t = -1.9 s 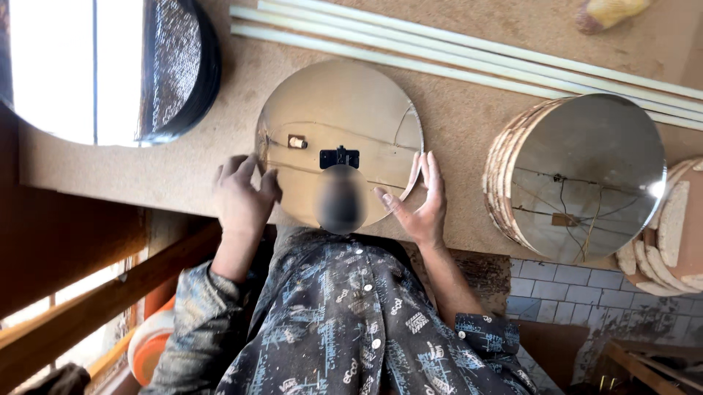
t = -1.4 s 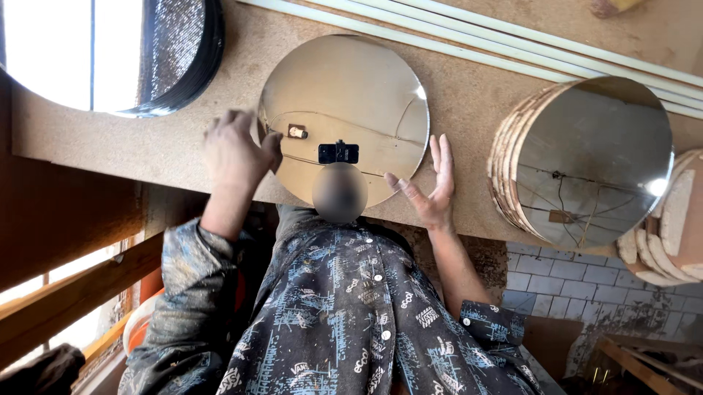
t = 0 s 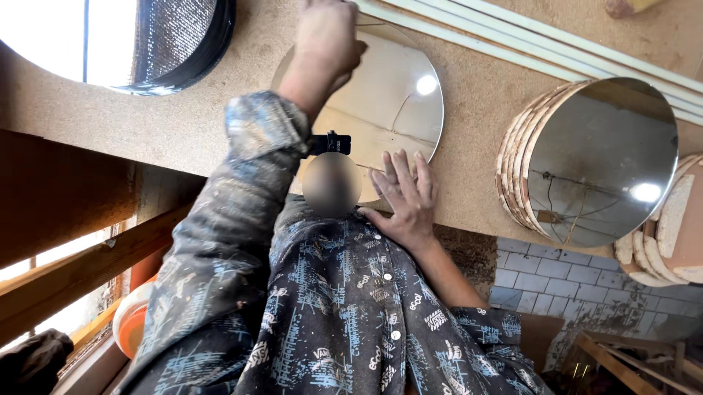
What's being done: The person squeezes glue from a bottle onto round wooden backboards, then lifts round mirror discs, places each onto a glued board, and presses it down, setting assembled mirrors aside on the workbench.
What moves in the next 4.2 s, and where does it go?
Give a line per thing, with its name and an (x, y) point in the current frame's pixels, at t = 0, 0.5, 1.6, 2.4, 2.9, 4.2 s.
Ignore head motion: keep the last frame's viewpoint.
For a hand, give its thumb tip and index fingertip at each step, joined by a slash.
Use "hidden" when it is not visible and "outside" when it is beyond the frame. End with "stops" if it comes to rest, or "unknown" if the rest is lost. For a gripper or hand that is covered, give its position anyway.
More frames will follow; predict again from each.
round mirror on wooden backboard: (356, 113) (356, 116) (348, 118) (359, 72) outside outside
left hand: (363, 47)/(347, 24) (372, 45)/(356, 25) (265, 121)/(256, 101) (253, 30)/(255, 12) outside outside
right hand: (361, 206)/(378, 169) (356, 203)/(367, 182) (406, 158)/(429, 137) (448, 115)/(455, 99) outside outside

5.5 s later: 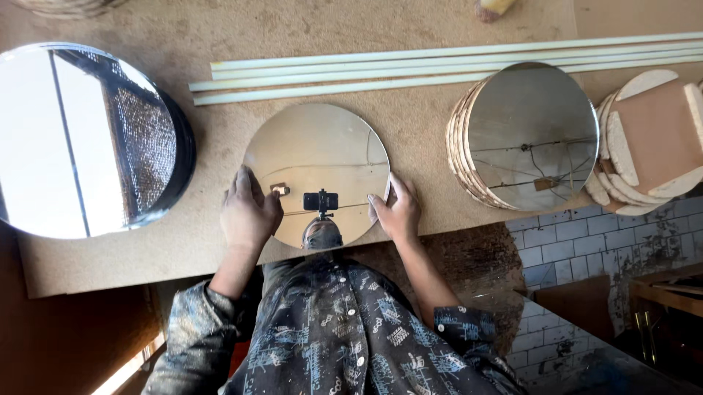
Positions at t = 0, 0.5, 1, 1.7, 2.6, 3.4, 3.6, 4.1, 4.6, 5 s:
left hand: (273, 194)/(242, 166) (277, 194)/(243, 165) (303, 126)/(289, 108) (303, 129)/(289, 99) (264, 210)/(259, 213) (264, 169)/(242, 151) (302, 123)/(294, 108) (316, 112)/(312, 110) (263, 205)/(244, 192) (264, 215)/(254, 208)
right hand: (371, 197)/(389, 172) (373, 199)/(391, 173) (345, 254)/(347, 223) (353, 238)/(362, 199) (377, 177)/(390, 158) (355, 216)/(377, 172) (347, 247)/(349, 210) (348, 251)/(347, 215) (378, 161)/(393, 135) (386, 153)/(392, 142)

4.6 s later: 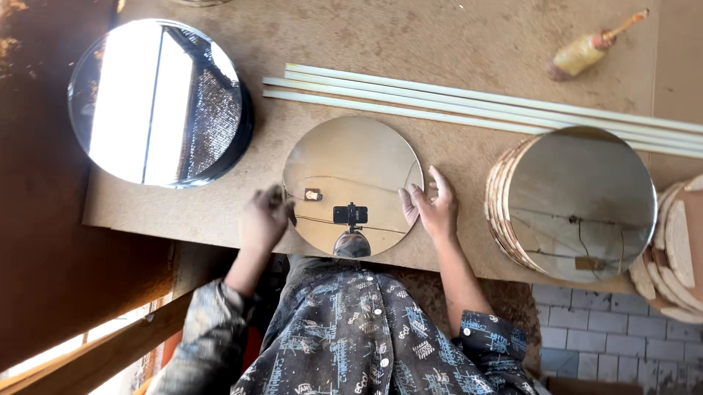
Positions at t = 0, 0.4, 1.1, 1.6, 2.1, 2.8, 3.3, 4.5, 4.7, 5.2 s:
round mirror on wooden backboard: (353, 187) (360, 193) (314, 24) outside outside outside outside outside outside hidden
round mirror on wooden backboard: (582, 204) (582, 204) (582, 204) (582, 204) (582, 204) (582, 204) (582, 204) (493, 183) (411, 183) (364, 193)
left hand: (291, 201)/(279, 184) (290, 210)/(283, 202) outside outside outside outside outside (448, 171)/(441, 141) (358, 186)/(354, 155) (305, 196)/(294, 175)
right hand: (410, 189)/(431, 168) (420, 184)/(429, 175) outside outside outside outside (309, 25)/outside (568, 237)/(574, 230) (487, 243)/(493, 223) (427, 227)/(445, 206)

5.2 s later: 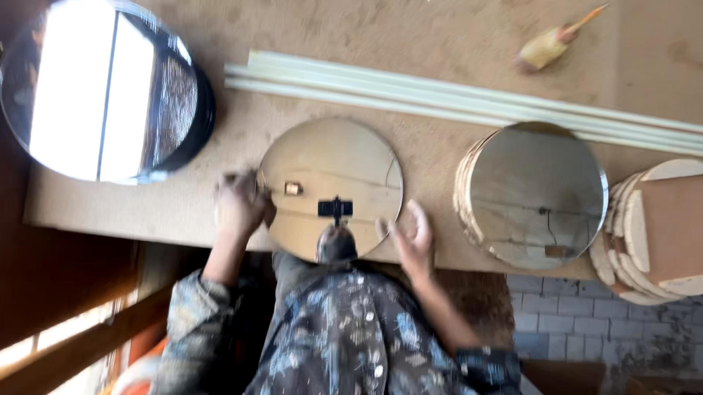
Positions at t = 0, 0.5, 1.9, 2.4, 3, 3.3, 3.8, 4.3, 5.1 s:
round mirror on wooden backboard: (331, 189) (332, 188) (334, 191) (343, 187) (337, 192) (336, 192) (336, 191) (301, 186) (301, 186)
left hand: (266, 192)/(254, 170) (276, 205)/(260, 187) (310, 142)/(298, 109) (267, 235)/(249, 189) (281, 258)/(251, 194) (282, 256)/(253, 197) (281, 255)/(248, 197) (360, 210)/(337, 163) (464, 203)/(456, 179)
right hand: (392, 222)/(411, 201) (373, 222)/(396, 195) (357, 234)/(375, 191) (390, 213)/(404, 177) (396, 237)/(401, 182) (395, 236)/(400, 183) (393, 239)/(395, 184) (523, 227)/(558, 215) (558, 236)/(587, 236)

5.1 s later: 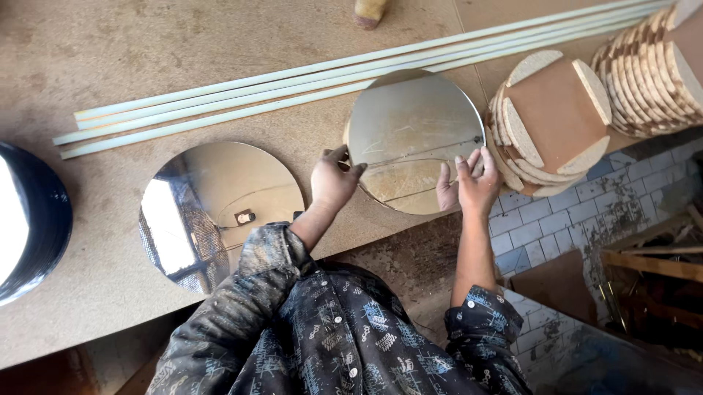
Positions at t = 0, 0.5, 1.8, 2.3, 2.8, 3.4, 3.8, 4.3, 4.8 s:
round mirror on wooden backboard: (416, 142) (385, 142) (229, 206) (219, 213) (228, 213) (222, 212) (218, 214) stops
left hand: (363, 168)/(348, 149) (328, 180)/(307, 151) (197, 271)/(162, 255) (181, 231)/(132, 214) (235, 161)/(217, 138) (142, 214)/(112, 194) (152, 275)/(133, 247) (143, 281)/(126, 249) (136, 260)/(94, 245)
right hand: (460, 161)/(484, 150) (447, 167)/(466, 149) (296, 203)/(308, 182) (285, 261)/(287, 208) (275, 284)/(264, 260) (301, 201)/(320, 155) (295, 182)/(305, 147) (295, 197)/(306, 150) (297, 213)/(317, 156)

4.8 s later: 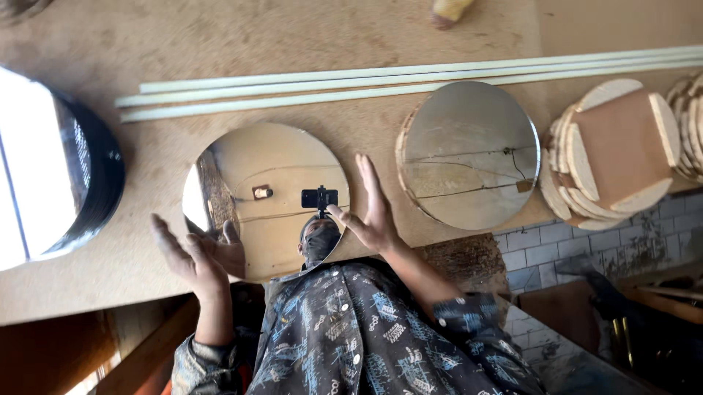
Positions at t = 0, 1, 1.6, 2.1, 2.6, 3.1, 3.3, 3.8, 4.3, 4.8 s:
round mirror on wooden backboard: (471, 155) (423, 174) (250, 207) (262, 198) (263, 196) (265, 198) (265, 198) (267, 194) (269, 195) (262, 198)
left hand: (192, 233)/(153, 211) (361, 172)/(353, 134) (185, 233)/(157, 205) (206, 226)/(173, 203) (209, 231)/(169, 210) (208, 234)/(159, 216) (198, 233)/(164, 220) (197, 191)/(164, 176) (256, 144)/(237, 123) (189, 202)/(164, 162)
right hand: (349, 211)/(376, 156) (472, 215)/(477, 212) (337, 226)/(342, 199) (340, 219)/(352, 192) (339, 223)/(351, 190) (337, 206)/(351, 171) (332, 205)/(347, 168) (323, 252)/(331, 204) (322, 269)/(314, 243) (339, 211)/(345, 158)

